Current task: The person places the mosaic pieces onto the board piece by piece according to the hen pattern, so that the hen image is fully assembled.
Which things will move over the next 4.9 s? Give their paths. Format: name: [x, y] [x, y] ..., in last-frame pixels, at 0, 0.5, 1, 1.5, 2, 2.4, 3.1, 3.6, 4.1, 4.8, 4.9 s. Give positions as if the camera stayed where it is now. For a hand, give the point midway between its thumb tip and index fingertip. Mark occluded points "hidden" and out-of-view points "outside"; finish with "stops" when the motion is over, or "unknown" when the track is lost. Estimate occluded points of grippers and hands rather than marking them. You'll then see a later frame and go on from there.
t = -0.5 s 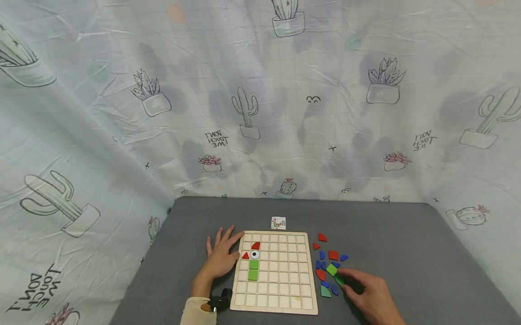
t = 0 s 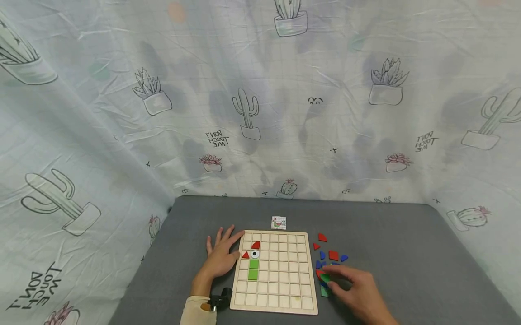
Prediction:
dark green quarter-circle tile: [326, 279] [290, 282] [263, 285] [253, 286] stops
light green square tile: [332, 270] [332, 270] [332, 270] [332, 270] [332, 270] [332, 270] hidden hidden [343, 278] [345, 283] [346, 284]
right hand: [322, 280] [288, 285] [260, 287] [248, 289] [245, 290] [246, 289] [292, 272] [324, 274] [339, 276] [343, 285] [343, 286]

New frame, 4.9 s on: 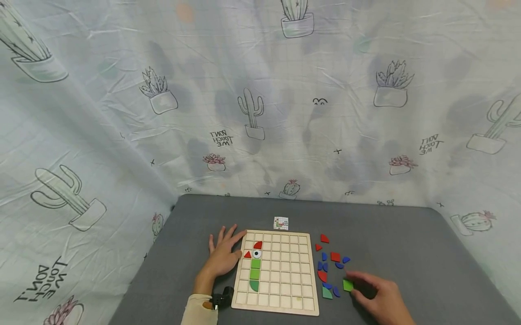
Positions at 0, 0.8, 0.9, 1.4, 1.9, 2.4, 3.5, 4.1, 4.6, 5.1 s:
light green square tile: [348, 285] [339, 281] [333, 281] [299, 282] [275, 288] [265, 286] stops
dark green quarter-circle tile: [326, 293] [326, 293] [326, 293] [326, 293] [326, 293] [326, 293] hidden hidden hidden [349, 279]
blue half-circle tile: [336, 292] [336, 292] [336, 292] [336, 292] [336, 292] [336, 292] hidden hidden hidden [340, 278]
right hand: [345, 288] [338, 282] [332, 281] [297, 283] [272, 289] [262, 287] [294, 288] [325, 300] [330, 301] [345, 281]

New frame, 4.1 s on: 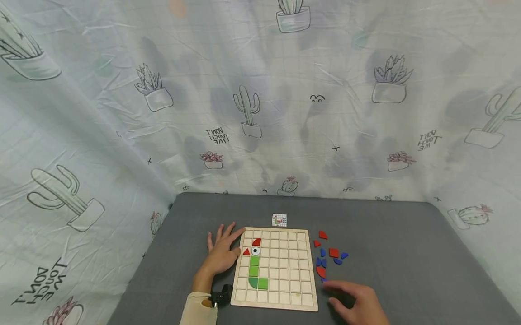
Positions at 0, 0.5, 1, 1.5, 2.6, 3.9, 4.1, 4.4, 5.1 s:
dark green quarter-circle tile: hidden hidden [347, 275] [351, 279] [347, 278] [290, 282] [281, 283] [274, 284] [272, 283]
right hand: [323, 297] [328, 298] [343, 277] [351, 279] [342, 278] [284, 284] [275, 286] [267, 288] [267, 285]

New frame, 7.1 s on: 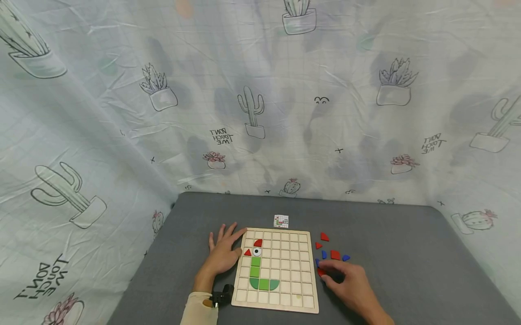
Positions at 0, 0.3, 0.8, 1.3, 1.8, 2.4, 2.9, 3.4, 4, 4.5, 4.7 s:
red quarter-circle tile: [322, 272] [321, 272] [321, 270] [317, 269] [287, 270] [266, 271] stops
right hand: [318, 275] [317, 274] [316, 272] [314, 271] [283, 273] [261, 274] [260, 274] [258, 274] [261, 273] [299, 261] [317, 257]

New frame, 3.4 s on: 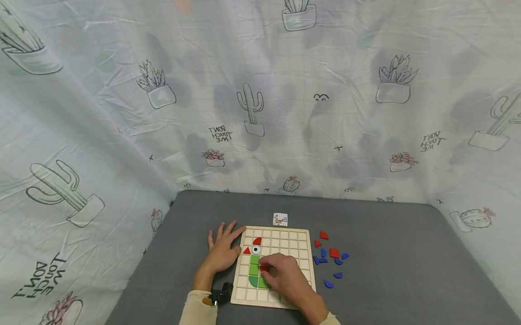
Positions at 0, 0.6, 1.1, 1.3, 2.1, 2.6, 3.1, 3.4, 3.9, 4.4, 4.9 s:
red square tile: [334, 253] [334, 253] [333, 252] [333, 251] [332, 250] [334, 248] [317, 256] [301, 262] [280, 268] [274, 271] [274, 271]
right hand: [258, 272] [260, 271] [299, 259] [317, 254] [328, 248] [334, 248] [316, 256] [300, 263] [277, 270] [272, 272] [271, 270]

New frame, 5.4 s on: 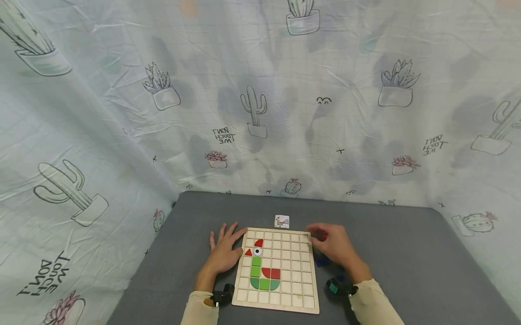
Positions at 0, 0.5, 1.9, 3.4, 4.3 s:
red quarter-circle tile: [324, 237] [324, 236] [322, 249] [284, 274] [286, 274]
right hand: [306, 237] [323, 239] [317, 251] [279, 275] [330, 277]

